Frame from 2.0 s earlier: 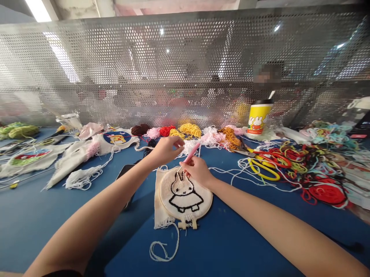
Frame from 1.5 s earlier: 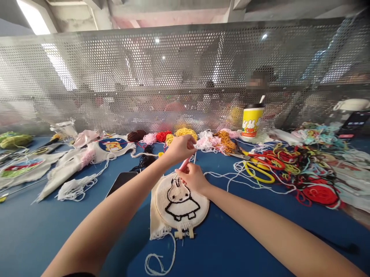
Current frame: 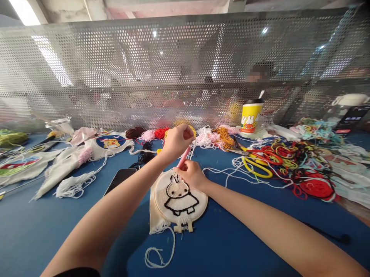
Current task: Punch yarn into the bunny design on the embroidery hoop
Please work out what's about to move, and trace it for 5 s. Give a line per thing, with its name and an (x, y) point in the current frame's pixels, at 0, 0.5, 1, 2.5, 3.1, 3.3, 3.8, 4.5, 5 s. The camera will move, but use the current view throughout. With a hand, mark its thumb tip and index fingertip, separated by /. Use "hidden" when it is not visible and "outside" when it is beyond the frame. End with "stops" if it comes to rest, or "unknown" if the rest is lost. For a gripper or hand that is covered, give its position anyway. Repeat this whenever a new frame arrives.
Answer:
embroidery hoop with bunny design: (181, 199) (181, 199) (181, 199) (181, 200) (182, 199) (182, 200) (182, 200) (182, 199) (193, 206)
pink punch needle: (184, 158) (186, 158) (187, 158) (188, 163) (188, 165) (187, 163) (188, 161) (185, 164) (203, 168)
white yarn strand: (193, 148) (194, 155) (198, 153) (205, 169) (205, 169) (197, 157) (198, 156) (195, 159) (220, 172)
left hand: (193, 139)/(193, 138) (161, 175)/(171, 175) (165, 180)/(174, 179) (166, 184)/(174, 183) (166, 184)/(175, 179) (167, 184)/(175, 179) (167, 184)/(174, 182) (165, 177)/(163, 174) (178, 174)/(172, 181)
right hand: (175, 165)/(176, 169) (175, 169)/(177, 170) (174, 166)/(181, 169) (179, 173)/(180, 172) (178, 173)/(180, 174) (177, 170)/(181, 172) (177, 167)/(182, 172) (173, 172)/(180, 175) (187, 174)/(190, 178)

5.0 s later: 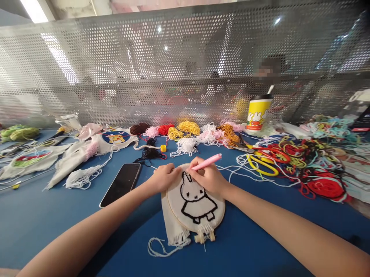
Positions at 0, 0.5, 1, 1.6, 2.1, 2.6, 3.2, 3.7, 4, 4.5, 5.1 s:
embroidery hoop with bunny design: (195, 200) (208, 209) (209, 207) (210, 206) (210, 206) (207, 207) (202, 206) stops
pink punch needle: (206, 163) (231, 176) (232, 203) (219, 202) (221, 202) (221, 191) (217, 202) (236, 190) (232, 197) (250, 194) (248, 193)
white yarn strand: (223, 168) (240, 165) (242, 182) (228, 180) (230, 181) (230, 176) (232, 181) (246, 172) (243, 181) (258, 176) (257, 175)
left hand: (180, 169)/(175, 176) (194, 170)/(184, 179) (194, 168)/(185, 179) (138, 176)/(133, 160) (144, 173)/(141, 157) (184, 200)/(187, 187) (180, 206)/(184, 187) stops
right hand: (189, 169)/(193, 173) (201, 173)/(212, 182) (198, 178)/(210, 189) (195, 175)/(208, 185) (198, 176)/(206, 187) (197, 181)/(197, 183) (197, 185)/(197, 190) (205, 182)/(210, 191) (201, 183)/(203, 188) (212, 182)/(219, 195) (211, 184)/(215, 189)

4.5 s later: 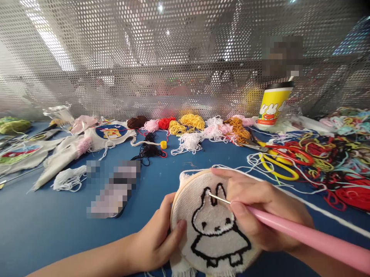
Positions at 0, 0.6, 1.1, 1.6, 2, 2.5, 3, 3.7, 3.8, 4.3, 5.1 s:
pink punch needle: (298, 232) (298, 234) (295, 240) (292, 233) (285, 244) (252, 249) (308, 226) (308, 216) (306, 224) (295, 238) (240, 239)
white yarn strand: (312, 205) (315, 206) (310, 214) (312, 209) (300, 217) (261, 211) (324, 201) (320, 191) (321, 199) (301, 209) (238, 207)
left hand: (183, 222)/(191, 199) (182, 223)/(190, 198) (184, 225)/(191, 198) (183, 223)/(190, 198) (183, 224)/(190, 199) (183, 230)/(190, 200) (183, 228)/(191, 200) (184, 225)/(191, 200) stops
right hand: (229, 202)/(241, 224) (229, 204)/(237, 218) (217, 203)/(222, 210) (223, 205)/(221, 211) (217, 207)/(229, 219) (214, 199)/(213, 215) (234, 202)/(237, 214) (240, 199)/(248, 215) (235, 201)/(240, 217) (219, 201)/(226, 216) (209, 200)/(210, 210)

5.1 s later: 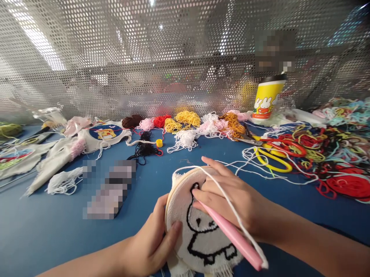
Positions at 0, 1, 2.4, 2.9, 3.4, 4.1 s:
pink punch needle: (231, 233) (281, 212) (228, 207) (259, 206) (256, 193) (256, 211)
white yarn strand: (230, 202) (284, 190) (220, 186) (257, 190) (255, 179) (255, 195)
left hand: (178, 221)/(184, 195) (177, 220)/(184, 196) (178, 207)/(182, 190) (185, 220)/(188, 189) (185, 220)/(188, 187) (185, 222)/(189, 190)
right hand: (201, 196)/(202, 206) (222, 195)/(221, 205) (202, 198)/(196, 200) (220, 204)/(216, 200) (223, 195)/(222, 198) (213, 208)/(212, 209)

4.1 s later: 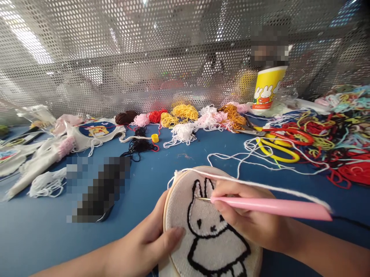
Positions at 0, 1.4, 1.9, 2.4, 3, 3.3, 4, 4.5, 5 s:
embroidery hoop with bunny design: (212, 229) (222, 244) (224, 245) (223, 245) (222, 245) (221, 244) (220, 241) (221, 243) (222, 245)
pink punch needle: (269, 206) (237, 207) (230, 203) (231, 209) (233, 218) (256, 213) (283, 204) (279, 212) (271, 231)
white yarn strand: (266, 186) (240, 187) (262, 155) hidden (297, 273) (325, 271) (348, 263) (342, 262) outside
left hand: (182, 223)/(187, 185) (186, 178)/(204, 170) (299, 82)/(283, 93) unknown
right hand: (215, 205)/(214, 205) (205, 205)/(212, 209) (205, 206)/(210, 211) unknown

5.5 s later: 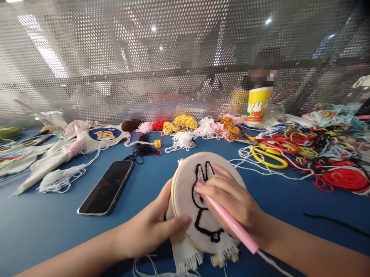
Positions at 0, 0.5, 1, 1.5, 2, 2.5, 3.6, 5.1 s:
embroidery hoop with bunny design: (208, 204) (204, 165) stops
pink punch needle: (230, 221) (207, 174) (237, 161) (252, 157) (237, 164) (230, 168) (258, 169) (249, 173)
white yarn strand: (275, 265) (273, 214) (269, 187) (278, 182) (275, 188) (281, 190) (314, 191) (298, 195)
left hand: (190, 215)/(188, 174) (188, 180)/(182, 169) (190, 175)/(186, 165) (189, 177)/(186, 164) (189, 177)/(186, 164) (189, 177)/(186, 163) (189, 179)/(187, 163) (188, 180)/(187, 165)
right hand: (210, 197)/(195, 192) (192, 164)/(192, 164) (207, 155)/(205, 159) (213, 156)/(214, 160) (205, 158)/(206, 163) (201, 162)/(205, 166) (213, 163)/(221, 166) (211, 164)/(217, 167)

